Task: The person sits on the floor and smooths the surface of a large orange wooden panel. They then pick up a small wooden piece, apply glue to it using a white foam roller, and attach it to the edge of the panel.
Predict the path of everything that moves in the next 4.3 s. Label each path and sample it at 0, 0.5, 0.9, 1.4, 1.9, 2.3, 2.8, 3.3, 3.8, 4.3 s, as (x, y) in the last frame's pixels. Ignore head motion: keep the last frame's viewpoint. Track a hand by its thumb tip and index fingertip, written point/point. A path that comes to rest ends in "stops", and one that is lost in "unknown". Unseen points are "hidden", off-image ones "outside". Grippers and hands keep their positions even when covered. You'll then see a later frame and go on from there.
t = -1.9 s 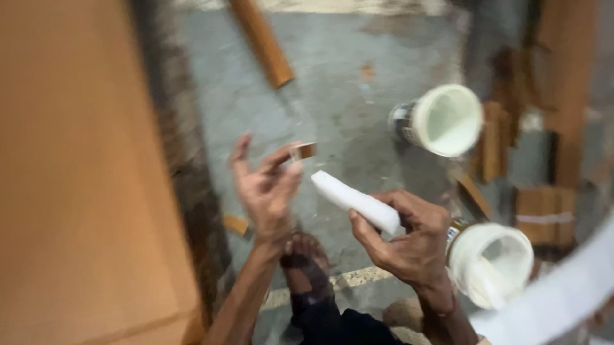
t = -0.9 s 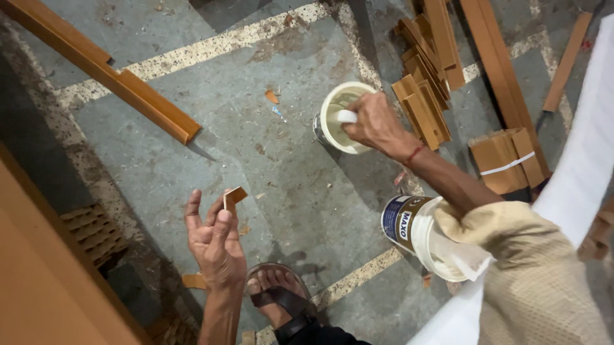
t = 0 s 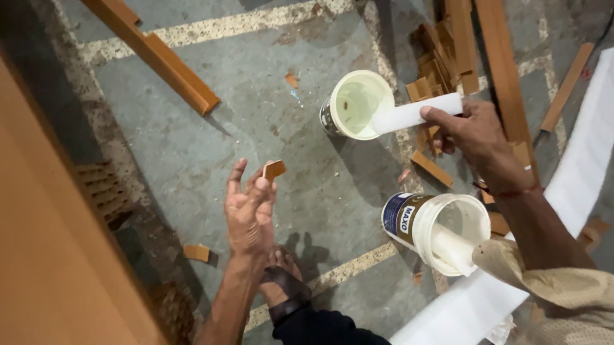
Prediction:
white foam strip: (417, 113) (420, 145) (345, 203) (327, 200) (343, 193) (343, 192) (337, 189) (298, 160) (295, 161) (302, 168)
small brown L-shaped piece: (273, 170) (284, 164) (302, 166) (291, 170) (297, 158) (283, 161) (283, 161) (283, 161) (279, 167) (273, 167)
left hand: (262, 184)/(243, 162) (264, 183)/(251, 160) (286, 188)/(257, 158) (289, 193)/(271, 170) (256, 185)/(231, 166) (239, 181)/(232, 169) (236, 183)/(232, 175) (272, 180)/(275, 172) (276, 173)/(282, 165) (275, 180)/(275, 168)
right hand: (427, 115)/(426, 120) (433, 143)/(430, 151) (347, 217)/(356, 199) (325, 216)/(340, 199) (342, 204)/(355, 191) (342, 202)/(355, 190) (336, 194)/(347, 182) (296, 162)/(309, 161) (294, 165)/(299, 156) (307, 175)/(308, 164)

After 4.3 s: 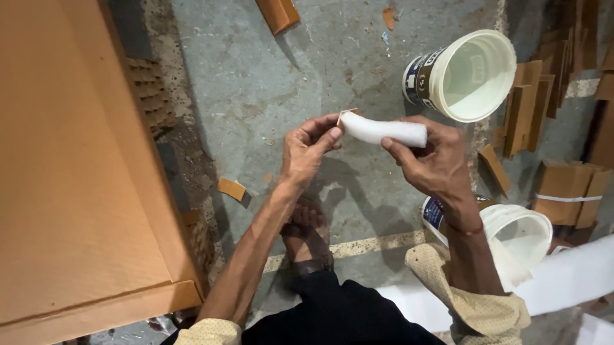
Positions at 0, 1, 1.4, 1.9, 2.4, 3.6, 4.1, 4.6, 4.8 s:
white foam strip: (383, 130) (413, 157) (421, 157) (412, 158) (422, 170) (131, 124) outside outside outside
small brown L-shaped piece: (346, 117) (368, 137) (371, 146) (365, 146) (359, 144) outside outside outside (6, 326)
left hand: (337, 131)/(340, 117) (355, 154)/(362, 129) (357, 158)/(365, 138) (350, 158)/(361, 138) (343, 152)/(355, 133) outside outside (9, 320)/(26, 298) (19, 315)/(32, 296)
right hand: (386, 140)/(391, 127) (424, 171)/(424, 152) (432, 169)/(433, 150) (424, 169)/(423, 155) (429, 181)/(427, 167) (181, 147)/(165, 134) outside outside outside/(10, 146)

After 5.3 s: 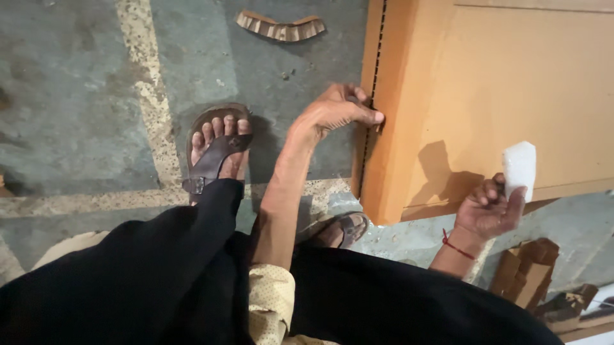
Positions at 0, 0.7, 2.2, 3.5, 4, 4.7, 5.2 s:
white foam strip: (519, 171) (543, 163) (551, 149) (544, 125) (541, 125) (543, 123) (539, 127)
small brown L-shaped piece: (378, 120) (386, 117) (392, 116) (384, 107) (381, 107) (379, 104) (375, 104)
left hand: (378, 119)/(365, 109) (383, 114)/(364, 102) (385, 108)/(369, 95) (384, 105)/(378, 105) (383, 106)/(373, 110) (380, 105)/(374, 106) (376, 105)/(372, 101)
right hand: (529, 192)/(516, 172) (553, 187)/(538, 165) (567, 167)/(552, 159) (559, 142)/(547, 134) (556, 139)/(545, 135) (555, 142)/(544, 139) (550, 144)/(539, 140)

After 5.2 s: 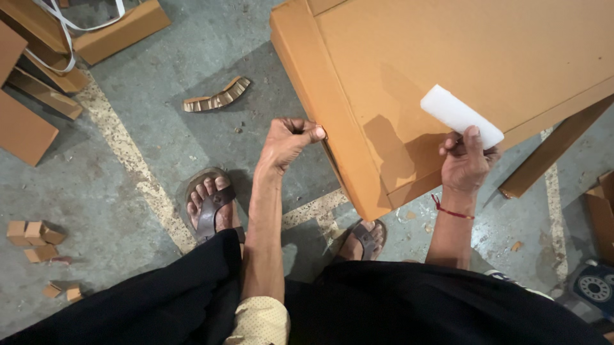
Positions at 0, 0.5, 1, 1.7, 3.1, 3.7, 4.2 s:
white foam strip: (461, 117) (460, 116) (459, 116) (454, 118) (450, 112) (467, 165) (472, 265)
small brown L-shaped piece: (322, 133) (320, 132) (318, 132) (316, 134) (310, 125) hidden hidden
left hand: (322, 134)/(320, 132) (320, 132)/(319, 130) (319, 133)/(315, 130) (317, 133)/(314, 131) (311, 126)/(305, 123) (291, 83)/(291, 69) (375, 142)/(376, 132)
right hand: (475, 128)/(468, 127) (474, 127)/(467, 125) (473, 128)/(466, 126) (467, 128)/(462, 128) (463, 123)/(458, 122) (473, 188)/(461, 178) (470, 283)/(464, 272)

